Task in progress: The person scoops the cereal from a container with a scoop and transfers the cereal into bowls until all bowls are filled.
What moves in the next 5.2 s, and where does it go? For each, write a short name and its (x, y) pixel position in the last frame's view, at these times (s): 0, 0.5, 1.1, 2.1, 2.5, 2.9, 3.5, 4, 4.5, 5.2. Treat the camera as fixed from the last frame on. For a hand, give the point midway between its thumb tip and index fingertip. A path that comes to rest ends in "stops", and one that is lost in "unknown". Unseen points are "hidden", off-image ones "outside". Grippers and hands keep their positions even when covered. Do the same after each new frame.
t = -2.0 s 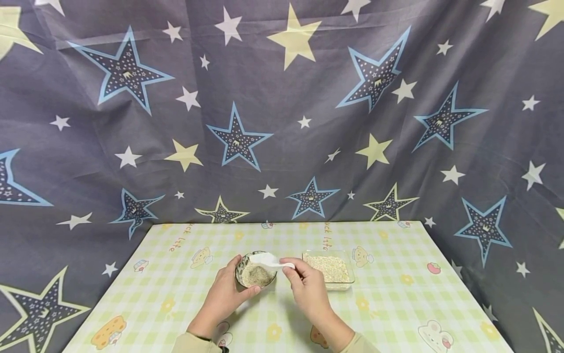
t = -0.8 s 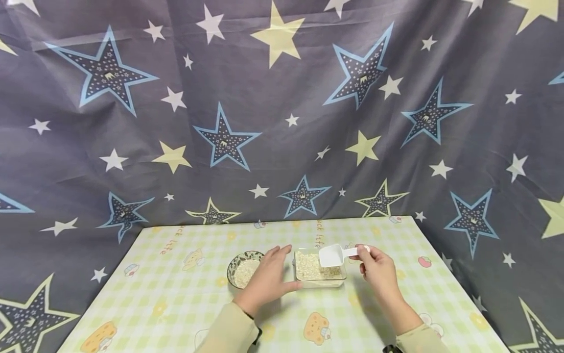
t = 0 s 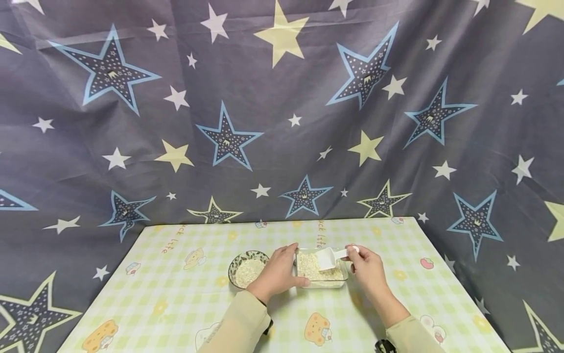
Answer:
white plastic scoop: (330, 258) (328, 263) (329, 259) (316, 248) (292, 252) (279, 255) (262, 262) (259, 261) (263, 255) (272, 252)
left hand: (296, 260) (296, 261) (293, 257) (242, 263) (239, 266) stops
right hand: (339, 247) (338, 254) (344, 255) (335, 247) (311, 246) (293, 250) (276, 251) (270, 249) (272, 245) (277, 249)

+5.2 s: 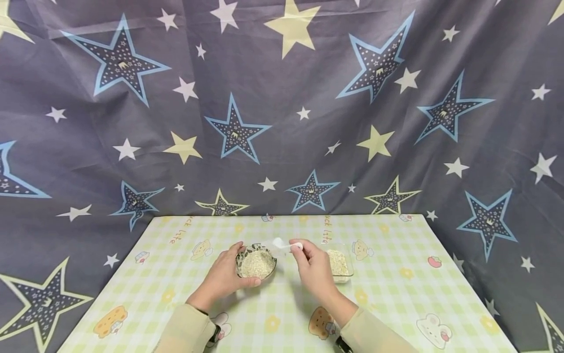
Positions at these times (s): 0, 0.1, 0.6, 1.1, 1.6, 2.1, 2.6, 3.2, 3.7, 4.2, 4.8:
white plastic scoop: (279, 246) (277, 246) (284, 251) (344, 248) (341, 245) (339, 253) (334, 257) (337, 251) (337, 246) (336, 240) (300, 243)
left hand: (244, 259) (244, 259) (246, 260) (272, 256) (298, 254) (299, 254) (299, 255) (299, 255) (299, 255) (261, 250) (245, 259)
right hand: (283, 244) (282, 247) (292, 247) (357, 238) (340, 243) (343, 239) (343, 247) (353, 247) (356, 246) (352, 239) (317, 238)

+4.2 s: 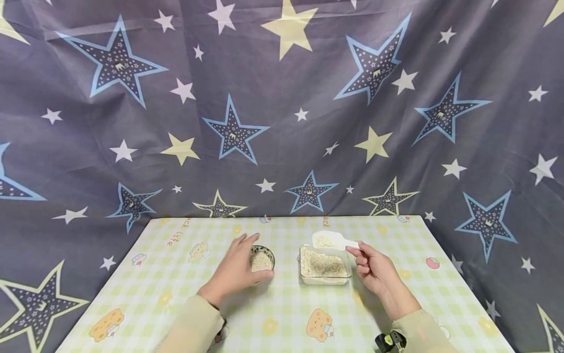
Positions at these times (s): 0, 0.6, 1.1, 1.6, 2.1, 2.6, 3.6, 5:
white plastic scoop: (334, 241) (299, 245) (277, 254) (273, 255) (276, 251) (276, 246) (261, 256) (327, 245)
left hand: (259, 252) (243, 261) (243, 261) unknown
right hand: (351, 240) (316, 240) (291, 246) (288, 241) (289, 238) (286, 234) (265, 249) (330, 238)

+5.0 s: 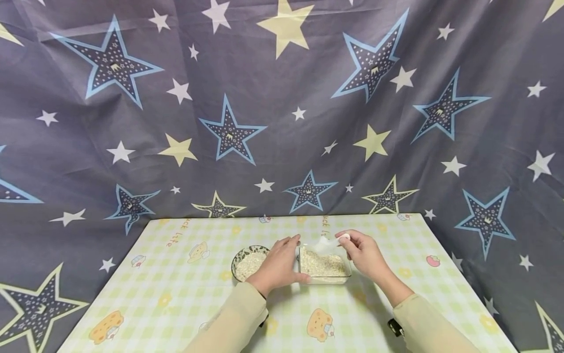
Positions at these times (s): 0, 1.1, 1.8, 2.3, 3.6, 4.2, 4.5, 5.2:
white plastic scoop: (326, 244) (327, 262) (337, 252) (332, 242) (267, 248) (263, 245) (264, 244) (265, 239)
left hand: (298, 254) (298, 255) (298, 255) (276, 252) (240, 260) stops
right hand: (329, 237) (334, 258) (354, 253) (353, 245) (283, 237) (278, 235) (279, 233) (278, 230)

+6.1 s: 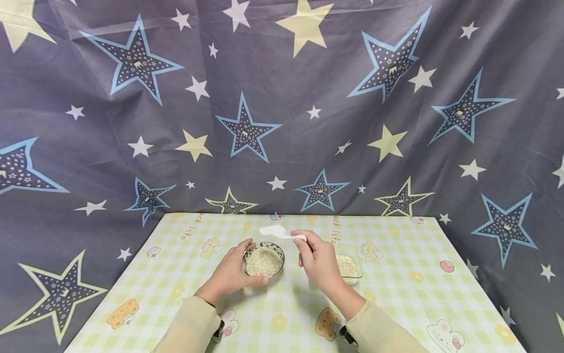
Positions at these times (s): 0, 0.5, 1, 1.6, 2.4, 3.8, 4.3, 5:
white plastic scoop: (279, 232) (276, 246) (349, 238) (357, 252) (352, 261) (352, 254) (349, 247) (345, 240)
left hand: (253, 256) (253, 256) (279, 251) (311, 253) (310, 253) (309, 254) (310, 253) (253, 254)
right hand: (285, 236) (285, 247) (364, 230) (357, 238) (357, 246) (369, 252) (367, 250) (363, 244)

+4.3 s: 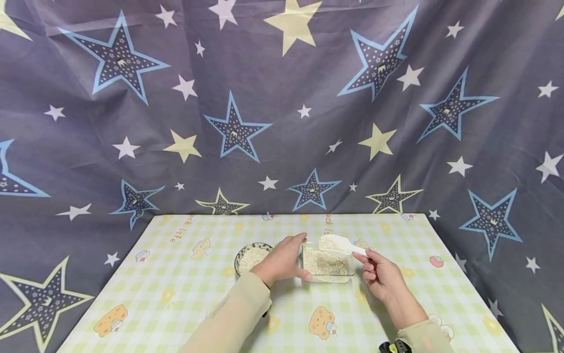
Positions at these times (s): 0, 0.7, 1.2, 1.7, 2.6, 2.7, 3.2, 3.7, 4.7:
white plastic scoop: (340, 245) (336, 239) (306, 237) (285, 240) (272, 249) stops
left hand: (302, 252) (245, 255) stops
right hand: (358, 248) (355, 242) (325, 238) (304, 236) (289, 238) (288, 239) (287, 239) (285, 240) (282, 240)

